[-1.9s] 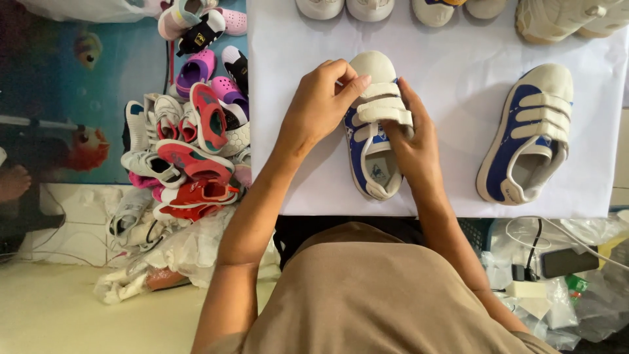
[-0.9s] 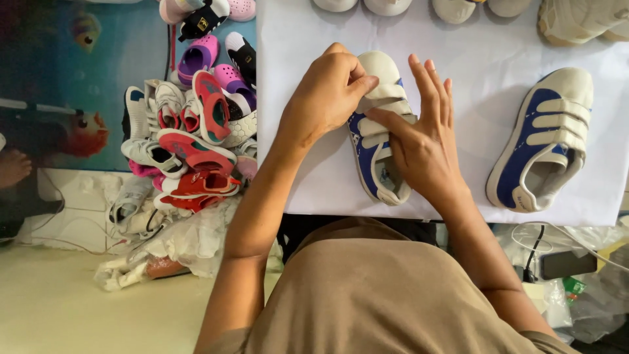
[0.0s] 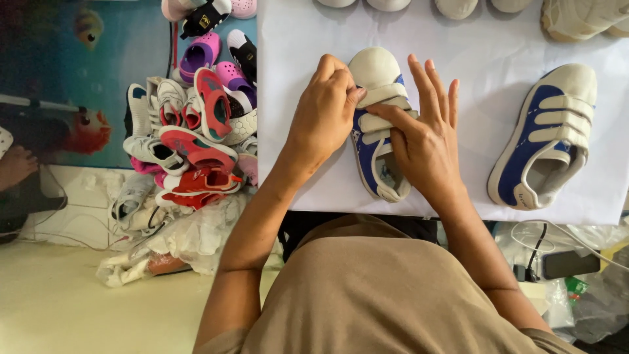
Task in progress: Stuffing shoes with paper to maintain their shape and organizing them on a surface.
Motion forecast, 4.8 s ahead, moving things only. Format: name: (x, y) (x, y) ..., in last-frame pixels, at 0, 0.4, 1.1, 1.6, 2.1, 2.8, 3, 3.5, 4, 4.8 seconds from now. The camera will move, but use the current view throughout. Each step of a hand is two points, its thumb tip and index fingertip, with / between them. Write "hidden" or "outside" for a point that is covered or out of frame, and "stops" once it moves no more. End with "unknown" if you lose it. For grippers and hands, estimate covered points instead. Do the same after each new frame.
left hand: (361, 92)/(349, 100) (361, 97)/(350, 99) (362, 104)/(354, 101) (359, 102)/(352, 105) (365, 102)/(352, 103) (364, 121)/(357, 118) (366, 115)/(362, 113) (365, 126)/(362, 118) (366, 121)/(362, 119) (374, 99)/(369, 88)
right hand: (397, 127)/(373, 110) (397, 128)/(372, 111) (394, 128)/(370, 112) (394, 127)/(370, 103) (397, 127)/(374, 101) (393, 122)/(389, 110) (390, 113)/(392, 115) (376, 119)/(400, 111) (377, 132)/(391, 127) (376, 143)/(387, 133)

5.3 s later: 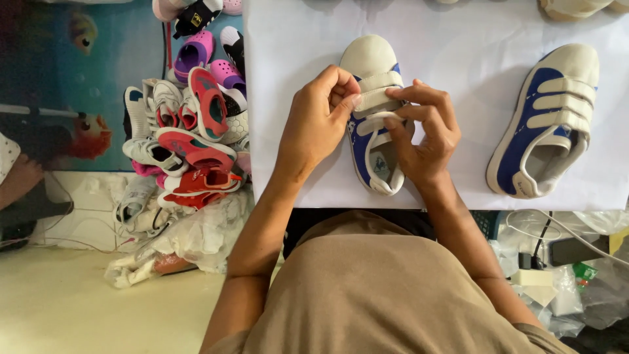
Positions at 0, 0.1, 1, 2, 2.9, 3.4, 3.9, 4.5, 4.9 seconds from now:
left hand: (357, 101)/(355, 97) (357, 98)/(355, 93) (359, 99)/(358, 100) (361, 110)/(362, 113) (378, 108)/(387, 97) (366, 126)/(373, 105) (368, 129)/(374, 114) (390, 138)/(372, 124) (377, 136)/(371, 120)
right hand: (388, 117)/(398, 117) (412, 110)/(407, 98) (419, 112)/(411, 105) (421, 110)/(413, 105) (408, 109)/(418, 92) (409, 113)/(418, 101) (414, 112)/(418, 104) (413, 110)/(419, 101) (410, 106)/(405, 94)

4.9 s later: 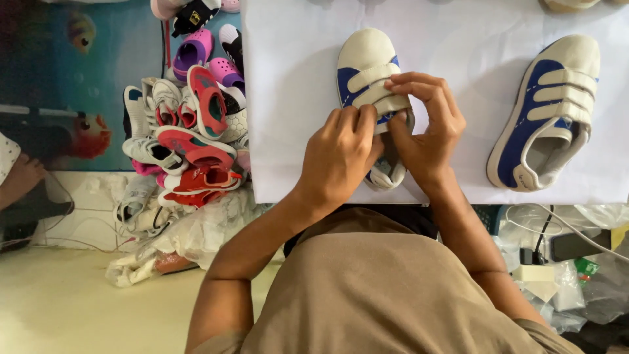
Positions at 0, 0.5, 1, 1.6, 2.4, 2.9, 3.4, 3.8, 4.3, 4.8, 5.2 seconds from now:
blue and white velcro sneaker: (374, 107) (374, 90) (372, 94) (371, 90) (375, 89) (373, 87) (373, 80) stops
left hand: (372, 132)/(366, 116) (361, 100)/(358, 91) (375, 81)/(387, 66) (393, 87)/(430, 81) (367, 124)/(363, 97) (364, 123)/(363, 88) (369, 119)/(365, 81) (370, 117)/(366, 88) (369, 115)/(364, 89) (370, 97)/(377, 54) (368, 106)/(375, 61)
right hand: (403, 102)/(397, 89) (389, 119)/(389, 59) (400, 101)/(393, 72) (390, 126)/(410, 79) (400, 119)/(403, 108) (372, 113)/(415, 43) (399, 94)/(404, 31) (395, 82)/(426, 12) (401, 115)/(417, 29) (406, 113)/(405, 61) (409, 104)/(399, 73)

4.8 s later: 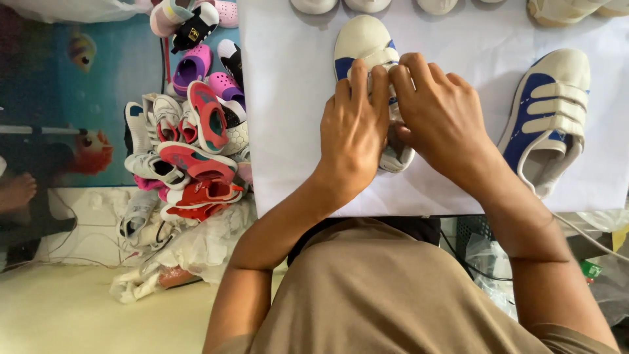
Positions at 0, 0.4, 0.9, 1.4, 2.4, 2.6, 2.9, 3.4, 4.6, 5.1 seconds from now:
left hand: (368, 108)/(373, 66) (366, 116)/(372, 73) (368, 120)/(371, 70) (369, 127)/(370, 71) (374, 136)/(370, 73) (373, 137)/(371, 74) (375, 138)/(371, 75) (381, 135)/(369, 76) (377, 136)/(369, 76) (374, 135)/(373, 75)
right hand: (404, 123)/(401, 72) (407, 114)/(395, 84) (408, 117)/(392, 81) (390, 127)/(391, 85) (387, 117)/(394, 43) (385, 119)/(393, 45) (385, 123)/(400, 79) (393, 130)/(391, 129) (384, 134)/(385, 127) (388, 124)/(396, 107)

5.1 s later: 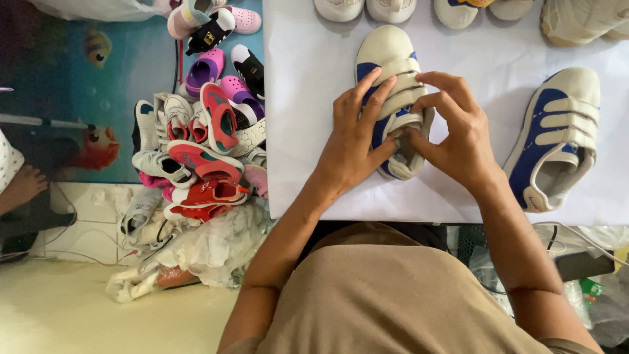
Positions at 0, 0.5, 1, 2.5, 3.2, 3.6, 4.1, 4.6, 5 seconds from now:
blue and white velcro sneaker: (392, 101) (394, 107) (395, 106) (394, 114) (396, 117) (394, 117) (390, 123) stops
left hand: (391, 140)/(395, 82) (406, 134)/(400, 132) (412, 118)/(402, 131) (422, 131)/(416, 134) (422, 133)/(412, 138) (421, 139)/(413, 143) (384, 154)/(384, 130) (375, 157)/(373, 93) (383, 155)/(371, 95)
right hand: (407, 129)/(417, 113) (406, 134)/(417, 114) (407, 143)/(430, 98) (400, 157)/(417, 116) (404, 153)/(419, 112) (402, 155)/(416, 115) (403, 157)/(419, 112) (403, 158)/(417, 114) (400, 152)/(428, 115)

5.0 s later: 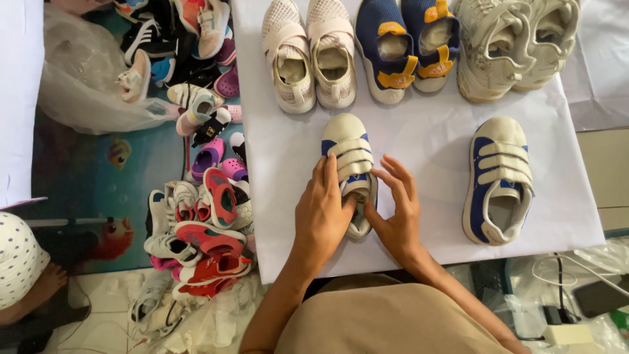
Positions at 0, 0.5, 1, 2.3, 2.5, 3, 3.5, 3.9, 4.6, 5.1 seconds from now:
left hand: (352, 202)/(332, 156) (346, 208)/(337, 178) (347, 199)/(339, 178) (345, 196)/(331, 174) stops
right hand: (364, 198)/(377, 166) (361, 194)/(360, 194) (347, 185)/(355, 190) (354, 198)/(352, 190) (352, 190)/(351, 178) (350, 192)/(354, 193) (343, 185)/(352, 190) (345, 190)/(351, 192) (363, 193)/(376, 188) (370, 186)/(374, 180)

